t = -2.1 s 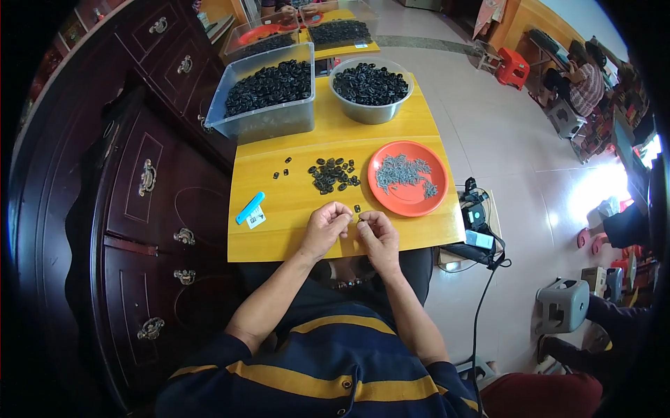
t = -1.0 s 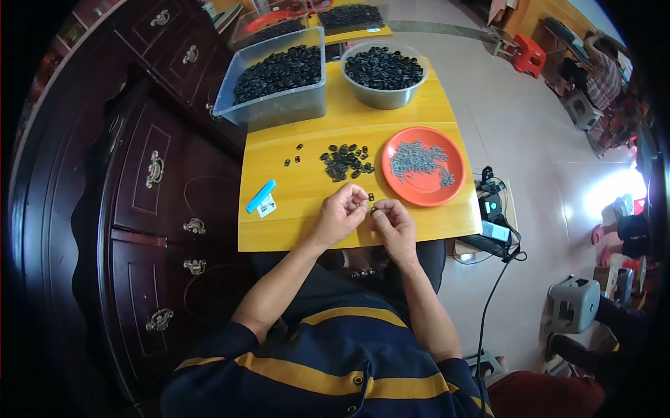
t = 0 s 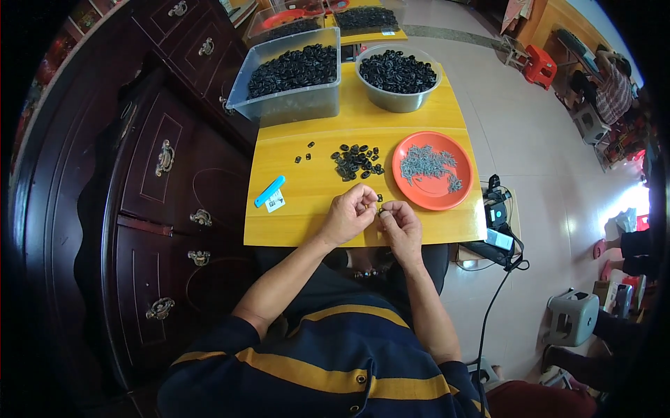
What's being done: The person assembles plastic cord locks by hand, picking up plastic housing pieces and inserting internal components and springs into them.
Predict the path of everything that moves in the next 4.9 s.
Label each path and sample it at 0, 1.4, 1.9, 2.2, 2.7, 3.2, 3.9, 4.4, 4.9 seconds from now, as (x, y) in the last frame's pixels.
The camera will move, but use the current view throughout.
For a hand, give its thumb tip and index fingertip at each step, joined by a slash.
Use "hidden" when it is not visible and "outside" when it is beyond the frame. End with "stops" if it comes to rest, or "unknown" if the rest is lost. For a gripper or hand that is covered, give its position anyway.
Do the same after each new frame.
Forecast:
small black cord lock plunger: (381, 210) (389, 208) (387, 207) (386, 208) (387, 208) (387, 209) (390, 207) (404, 202) (389, 208)
black oval cord lock housing: hidden (365, 175) (367, 177) (371, 186) (377, 203) (377, 206) (375, 208) (369, 208) (364, 208)
left hand: (375, 206)/(373, 200) (362, 198)/(364, 184) (369, 184)/(366, 174) (367, 188)/(369, 185) (375, 205)/(381, 198) (375, 212)/(380, 200) (375, 212)/(376, 203) (399, 243)/(397, 238) (366, 215)/(368, 205)
right hand: (384, 213)/(383, 209) (391, 211)/(392, 207) (389, 211)/(391, 207) (389, 212)/(391, 207) (390, 211)/(392, 208) (389, 212)/(390, 209) (392, 210)/(393, 207) (407, 205)/(409, 202) (391, 210)/(393, 207)

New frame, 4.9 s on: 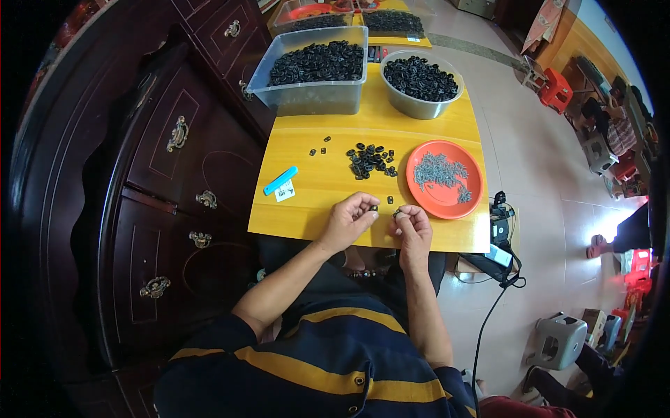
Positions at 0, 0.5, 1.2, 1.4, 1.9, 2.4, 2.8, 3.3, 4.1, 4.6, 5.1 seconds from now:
black oval cord lock housing: (374, 208) (376, 213) (378, 212) (379, 214) (382, 215) (385, 214) (384, 215) (385, 216) (379, 218) hidden hidden
left hand: (375, 215)/(378, 206) (377, 220)/(381, 208) (378, 221)/(382, 208) (379, 221)/(383, 208) (381, 220)/(388, 210) (387, 219)/(391, 200) (388, 221)/(390, 205) (388, 220)/(390, 208) (375, 221)/(378, 214) (348, 136)/(352, 124) (389, 196)/(389, 192)
right hand: (400, 213)/(402, 210) (391, 219)/(390, 214) (389, 218)/(389, 215) (390, 218)/(390, 215) (390, 216)/(386, 212) (395, 212)/(389, 213) (397, 211)/(391, 213) (395, 214)/(390, 215) (387, 217)/(384, 221) (394, 212)/(390, 215) (397, 213)/(393, 216)

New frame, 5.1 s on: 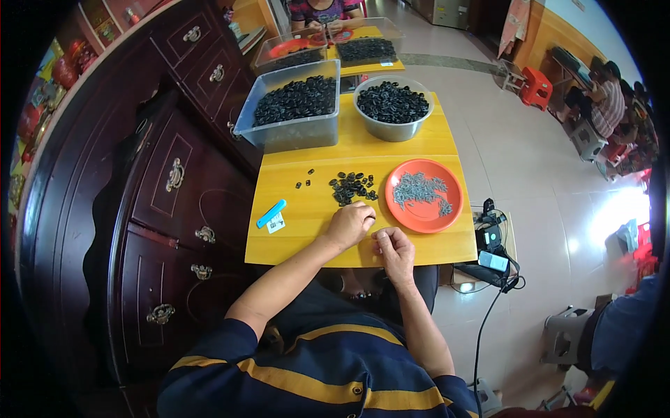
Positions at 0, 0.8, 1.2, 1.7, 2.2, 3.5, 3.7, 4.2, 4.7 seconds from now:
left hand: (373, 218)/(374, 215) (379, 224)/(389, 220) (410, 206)/(411, 203) (417, 202)/(417, 201) (416, 202)/(414, 199) (366, 225)/(371, 218) (366, 224)/(370, 214) (370, 230)/(373, 218) (370, 230)/(372, 219)

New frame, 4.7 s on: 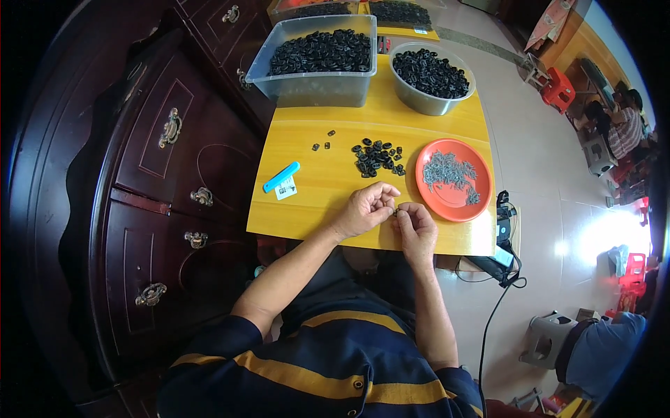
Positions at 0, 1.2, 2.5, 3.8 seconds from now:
left hand: (392, 208)/(396, 196) (385, 210)/(389, 193) (380, 202)/(385, 186) (373, 188)/(370, 181)

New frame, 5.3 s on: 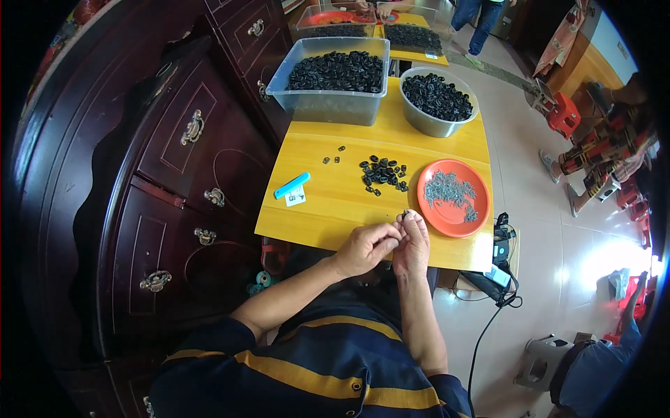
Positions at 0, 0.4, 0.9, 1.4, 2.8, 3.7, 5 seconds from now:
small black cord lock plunger: (405, 213) (394, 220) (388, 224) (386, 224) hidden hidden hidden
left hand: (395, 243)/(398, 239) (375, 222)/(375, 212) (375, 227)/(379, 216) (377, 229)/(382, 218) (386, 228)/(389, 214) (385, 224)/(387, 212) (389, 227)/(394, 205)
right hand: (410, 215)/(409, 213) (398, 223)/(397, 219) (391, 226)/(390, 223) (387, 228)/(386, 224) (395, 220)/(389, 223) (393, 218)/(390, 222) (398, 217)/(393, 219)

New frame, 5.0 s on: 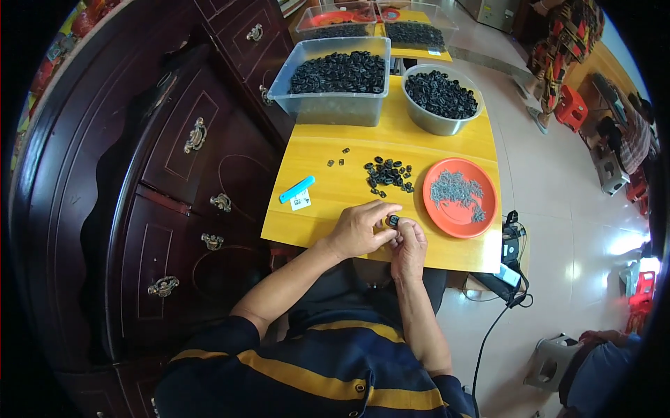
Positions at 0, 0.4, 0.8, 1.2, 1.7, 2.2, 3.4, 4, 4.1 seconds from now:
left hand: (395, 230)/(399, 208) (390, 231)/(394, 218) (387, 225)/(391, 214) (359, 184)/(364, 177) (374, 176)/(377, 150) (375, 206)/(379, 182) (371, 252)/(369, 236) (370, 241)/(370, 238) (374, 232)/(374, 229)

